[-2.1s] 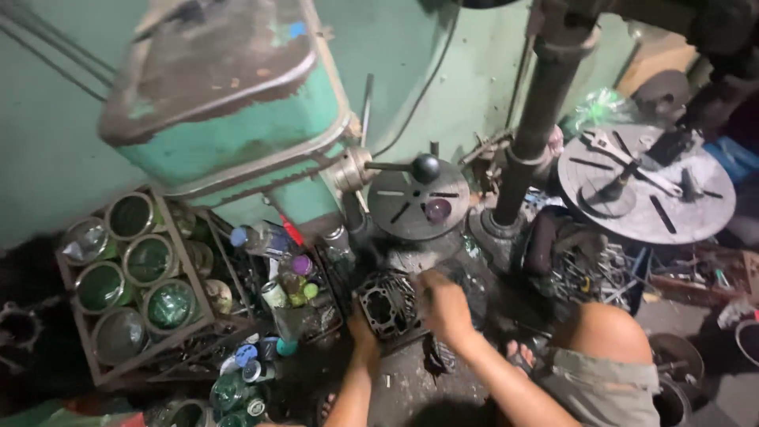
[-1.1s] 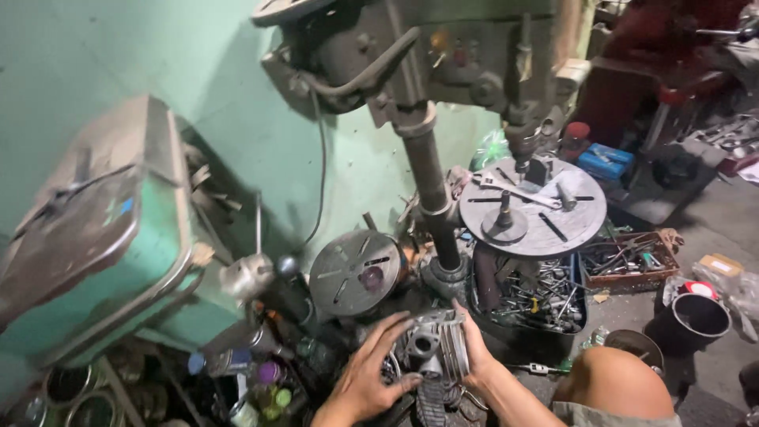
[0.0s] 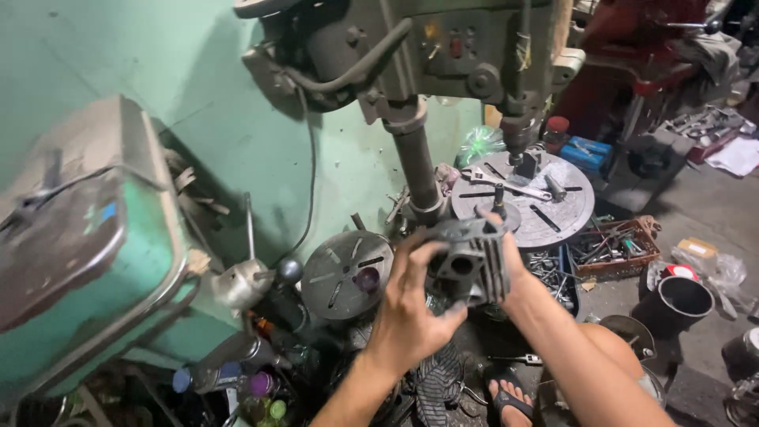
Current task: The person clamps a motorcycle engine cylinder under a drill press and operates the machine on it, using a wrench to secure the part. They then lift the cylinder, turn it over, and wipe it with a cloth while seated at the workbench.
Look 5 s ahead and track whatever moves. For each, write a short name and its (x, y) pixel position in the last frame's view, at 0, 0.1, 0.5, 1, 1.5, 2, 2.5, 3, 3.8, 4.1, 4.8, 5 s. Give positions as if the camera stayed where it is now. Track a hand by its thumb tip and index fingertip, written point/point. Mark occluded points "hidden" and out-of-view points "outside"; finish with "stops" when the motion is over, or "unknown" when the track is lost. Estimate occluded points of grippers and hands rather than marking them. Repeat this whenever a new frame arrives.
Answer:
finned metal engine cylinder head: (467, 263) (470, 254) (456, 260) (428, 340) (401, 355) (390, 379) (383, 390) (381, 411) outside outside outside outside
small dark abrasive pad: hidden hidden hidden hidden hidden (397, 359) (394, 384) (404, 400) hidden hidden hidden hidden
left hand: (466, 298)/(441, 244) (463, 294)/(442, 235) (449, 311)/(438, 243) (421, 369)/(413, 331) (419, 400)/(361, 332) (407, 414)/(368, 338) outside/(367, 346) outside/(374, 367) outside/(392, 416) outside/(385, 416) outside/(388, 414) outside/(394, 414)
right hand: (480, 210)/(453, 225) (481, 200)/(445, 214) (470, 197)/(428, 199) (446, 288)/(408, 307) (445, 341)/(422, 309) (413, 383)/(394, 360) (413, 403)/(393, 378) (413, 426)/(401, 399) outside outside outside outside

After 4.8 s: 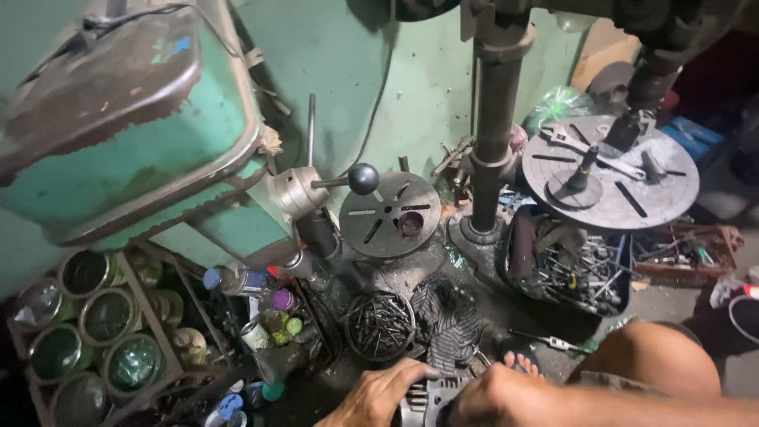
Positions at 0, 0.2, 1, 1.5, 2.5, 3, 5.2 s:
finned metal engine cylinder head: (429, 403) (432, 405) (416, 383) (414, 386) (454, 346) (495, 329) (521, 311)
grey striped cloth: (451, 323) (451, 323) (451, 323) (451, 323) (451, 323) (451, 323) (416, 351)
small dark abrasive pad: hidden hidden (452, 354) (446, 354) (476, 237) (497, 223) hidden
left hand: (422, 413)/(428, 367) (425, 415)/(433, 368) (396, 408)/(384, 344) (401, 404)/(383, 347) (448, 372)/(440, 312) (511, 334)/(477, 295) (434, 359)/(429, 347)
right hand: outside/(460, 424) (475, 423)/(465, 419) (467, 349)/(441, 354) (463, 352)/(445, 356) (465, 251)/(471, 235) (488, 232)/(492, 219) (452, 345)/(451, 337)

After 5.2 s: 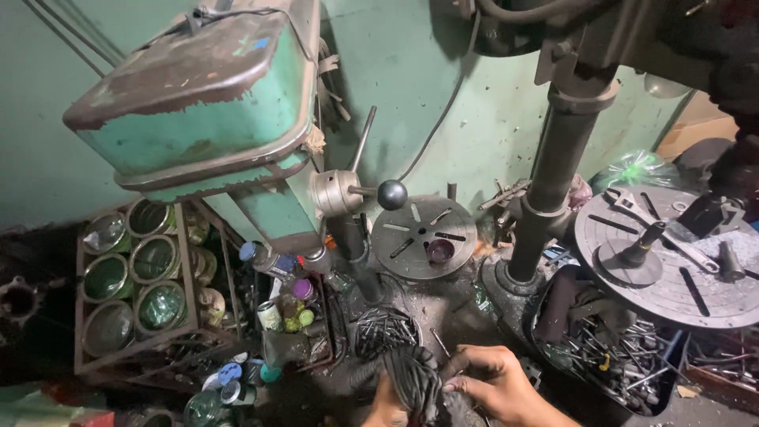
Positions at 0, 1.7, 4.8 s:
thin engine valve: (442, 348) hidden (435, 367)
left hand: (430, 395)/(428, 382) (405, 394)/(407, 384) unknown
right hand: (449, 387)/(449, 378) (448, 366)/(459, 354) (433, 399)/(433, 384)

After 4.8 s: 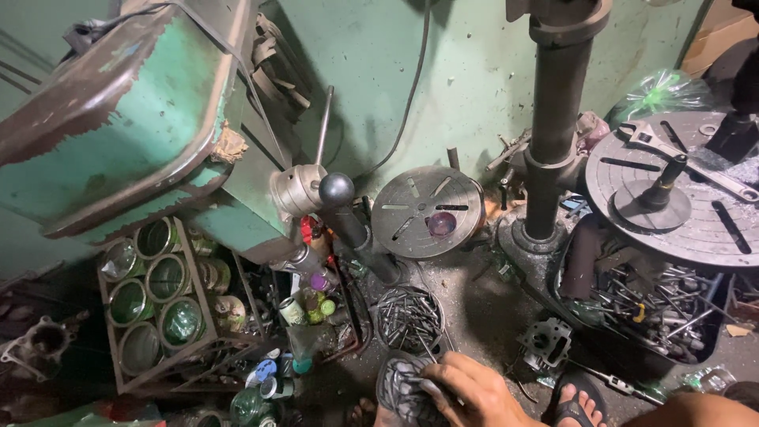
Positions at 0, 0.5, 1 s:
right hand: (429, 387)/(427, 372) (439, 398)/(428, 369) (505, 317)/(505, 295)

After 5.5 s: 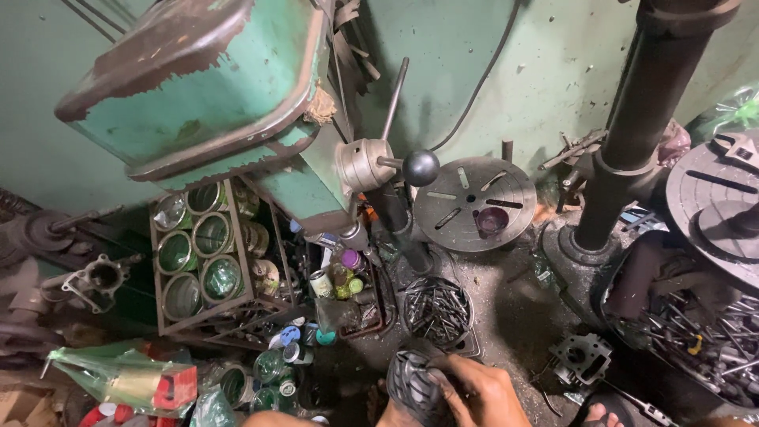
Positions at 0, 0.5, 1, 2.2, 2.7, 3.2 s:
grey striped cloth: hidden hidden (422, 385) hidden hidden (468, 362)
thin engine valve: hidden hidden hidden (522, 352) outside outside
right hand: (441, 382)/(440, 362) (443, 391)/(442, 364) (452, 384)/(450, 357) (507, 358)/(507, 355) outside outside

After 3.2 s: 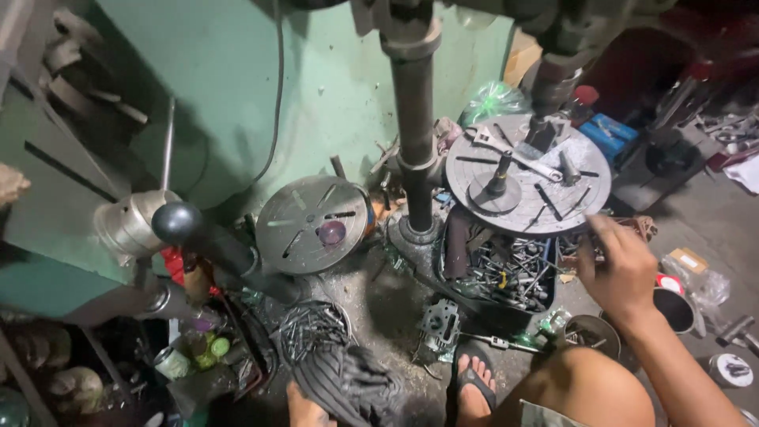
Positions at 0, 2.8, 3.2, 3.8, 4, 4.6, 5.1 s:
finned metal engine cylinder head: (439, 325) (378, 364) (379, 391) (372, 424) (367, 411) (380, 362) (395, 356)
grey striped cloth: (342, 382) hidden hidden outside outside hidden hidden
thin engine valve: (535, 218) (535, 218) (535, 218) (535, 218) (535, 218) (535, 218) (518, 221)
right hand: (584, 241)/(589, 212) (383, 384)/(410, 326) (412, 365)/(383, 382) (411, 386)/(385, 396) (412, 378)/(386, 383) (455, 370)/(465, 370) (445, 375)/(465, 369)

